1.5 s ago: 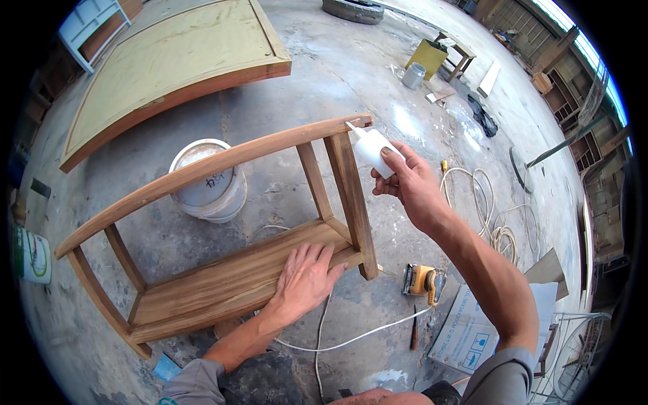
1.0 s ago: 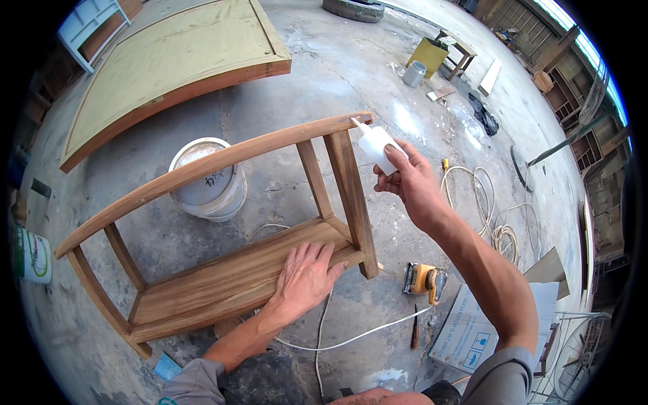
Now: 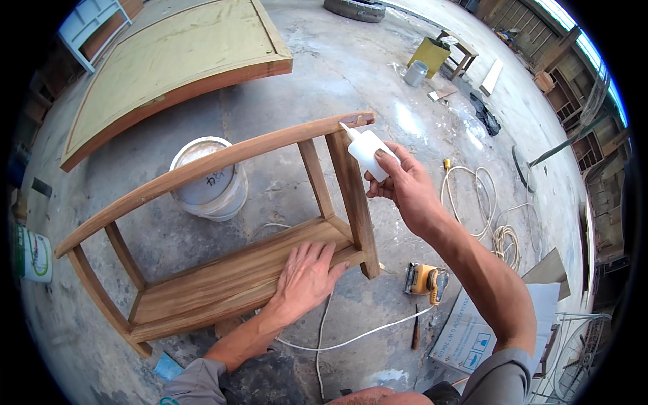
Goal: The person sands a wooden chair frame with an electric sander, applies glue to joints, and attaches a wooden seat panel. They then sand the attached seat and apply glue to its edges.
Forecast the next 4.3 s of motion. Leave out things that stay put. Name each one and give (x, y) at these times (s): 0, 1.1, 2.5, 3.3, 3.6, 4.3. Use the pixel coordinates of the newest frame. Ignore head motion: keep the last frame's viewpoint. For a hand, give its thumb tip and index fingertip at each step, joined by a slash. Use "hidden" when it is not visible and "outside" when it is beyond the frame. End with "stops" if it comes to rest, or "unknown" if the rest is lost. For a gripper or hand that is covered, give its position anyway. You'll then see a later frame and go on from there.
wooden bench frame with shelf: (239, 264) (239, 265) (236, 265) (212, 276) (204, 280) (231, 267)
white plastic glue bottle: (371, 153) (370, 159) (388, 125) (384, 310) (380, 299) (383, 300)
left hand: (342, 266)/(331, 244) (343, 266)/(331, 244) (340, 264)/(326, 244) (334, 259)/(319, 241) (334, 258)/(319, 239) (342, 289)/(355, 278)
right hand: (379, 151)/(370, 146) (378, 156)/(369, 148) (393, 121)/(379, 118) (380, 312)/(384, 305) (379, 302)/(382, 291) (367, 351)/(357, 333)

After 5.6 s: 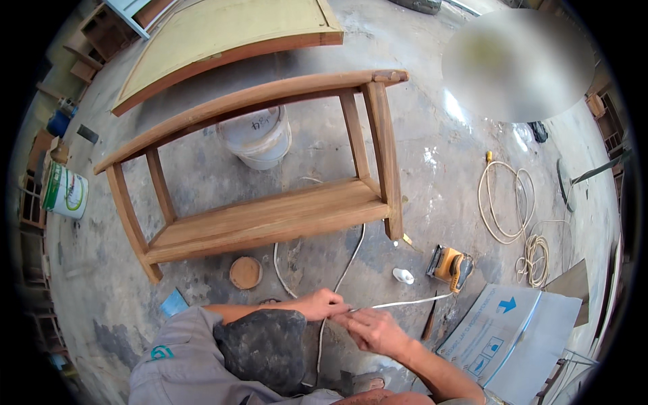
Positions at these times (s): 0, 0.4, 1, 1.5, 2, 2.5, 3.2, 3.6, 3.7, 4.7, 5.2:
wooden bench frame with shelf: (261, 208) (261, 208) (264, 205) (261, 203) (259, 214) (274, 211) (273, 192) (272, 195) (273, 193) (268, 188) (267, 188)
white plastic glue bottle: (403, 275) (403, 275) (403, 275) (403, 275) (403, 275) (403, 275) (454, 269) (434, 253) (429, 239) (424, 210) (421, 206)
left hand: (349, 307)/(341, 315) (321, 249)/(327, 231) (350, 131)/(351, 88) (326, 107)/(330, 74) (327, 101)/(325, 76) (290, 94)/(287, 84) (296, 189)/(312, 151) (298, 194)/(312, 158) (300, 191)/(313, 154) (301, 173)/(312, 135) (302, 170)/(311, 134)
right hand: (353, 330)/(338, 318) (386, 307)/(382, 297) (433, 288)/(430, 276) (421, 287)/(417, 275) (415, 289)/(410, 275) (407, 293)/(421, 274) (441, 268)/(457, 260) (418, 261)/(432, 236) (418, 246)/(432, 222) (419, 212)/(425, 199) (416, 210)/(424, 195)

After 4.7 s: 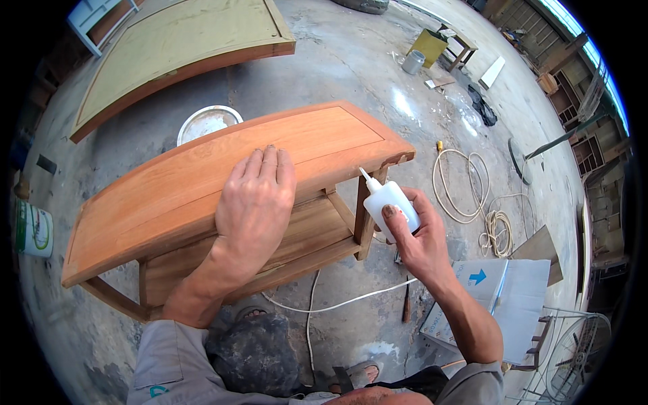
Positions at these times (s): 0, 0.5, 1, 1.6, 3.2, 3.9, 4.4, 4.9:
white plastic glue bottle: (390, 207) (387, 203) (385, 200) (387, 198) (387, 194) (385, 194) (388, 192) (396, 196)
right hand: (386, 209)/(388, 196) (383, 207)/(387, 193) (382, 203)/(387, 187) (382, 202)/(389, 184) (381, 197)/(390, 177) (380, 200)/(388, 178) (383, 197)/(391, 175) (389, 197)/(393, 183)

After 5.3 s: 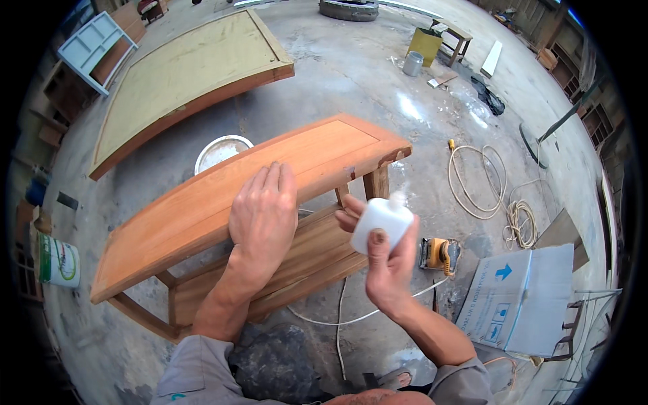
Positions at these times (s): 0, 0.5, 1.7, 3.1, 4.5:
wooden bench frame with shelf: (251, 221) (253, 224) (256, 249) (264, 233) (256, 220)
white plastic glue bottle: (382, 226) (377, 248) (379, 278) stops
yellow corded electric sander: (439, 254) (439, 254) (439, 254) (467, 196) (310, 64)
left hand: (283, 196)/(285, 165) (283, 196)/(285, 166) (265, 139)/(258, 131) (267, 137)/(259, 136) (269, 146)/(261, 139)
right hand: (373, 228)/(376, 206) (368, 254)/(379, 234) (400, 298)/(402, 285) (476, 194)/(489, 179) (353, 76)/(362, 53)

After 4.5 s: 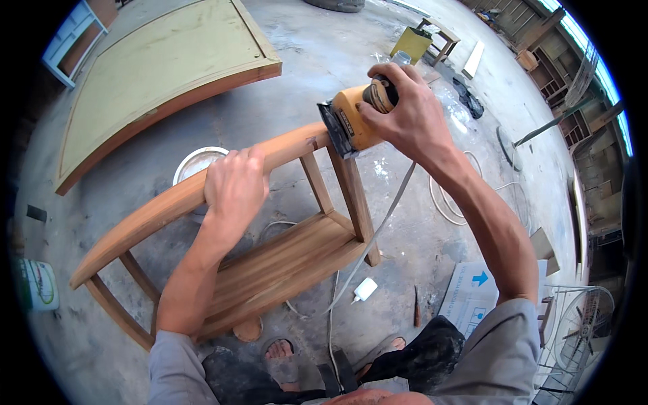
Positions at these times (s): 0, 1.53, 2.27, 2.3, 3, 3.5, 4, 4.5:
yellow corded electric sander: (357, 117) (372, 127) (387, 120) (391, 119) (424, 144) (423, 138) (388, 130) (375, 120)
right hand: (369, 103)/(378, 75) (381, 114)/(394, 88) (390, 107)/(406, 84) (396, 104)/(412, 82) (408, 143)/(434, 134) (413, 132)/(435, 117) (388, 116)/(403, 94) (378, 109)/(396, 86)

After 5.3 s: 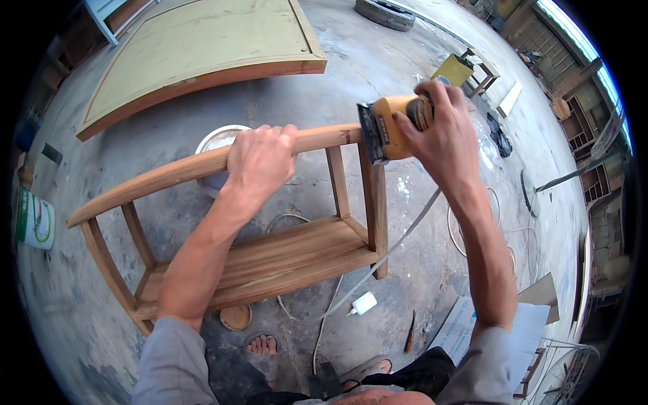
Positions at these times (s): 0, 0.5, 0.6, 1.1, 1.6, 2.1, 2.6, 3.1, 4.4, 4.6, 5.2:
wooden bench frame with shelf: (248, 245) (246, 243) (245, 242) (247, 239) (246, 239) (247, 239) (245, 244) (245, 244) (235, 257) stops
yellow corded electric sander: (393, 128) (366, 115) (378, 113) (380, 112) (361, 120) (373, 125) (381, 135) (370, 136) (323, 177) (333, 173) (339, 172)
left hand: (291, 148)/(283, 145) (289, 150)/(282, 146) (291, 149)/(284, 145) (292, 150)/(285, 147) (291, 151)/(283, 146) (291, 149)/(283, 146) (285, 147)/(285, 146) (290, 149)/(282, 146) (235, 161)/(260, 135) stops
right hand: (402, 116)/(421, 93) (354, 90)/(362, 62) (363, 92)/(376, 65) (368, 88)/(379, 62) (370, 98)/(376, 66) (383, 117)/(397, 83) (389, 136)/(407, 104) (381, 131)/(397, 97) (325, 191)/(360, 187) (335, 187)/(368, 185) (331, 184)/(375, 178)

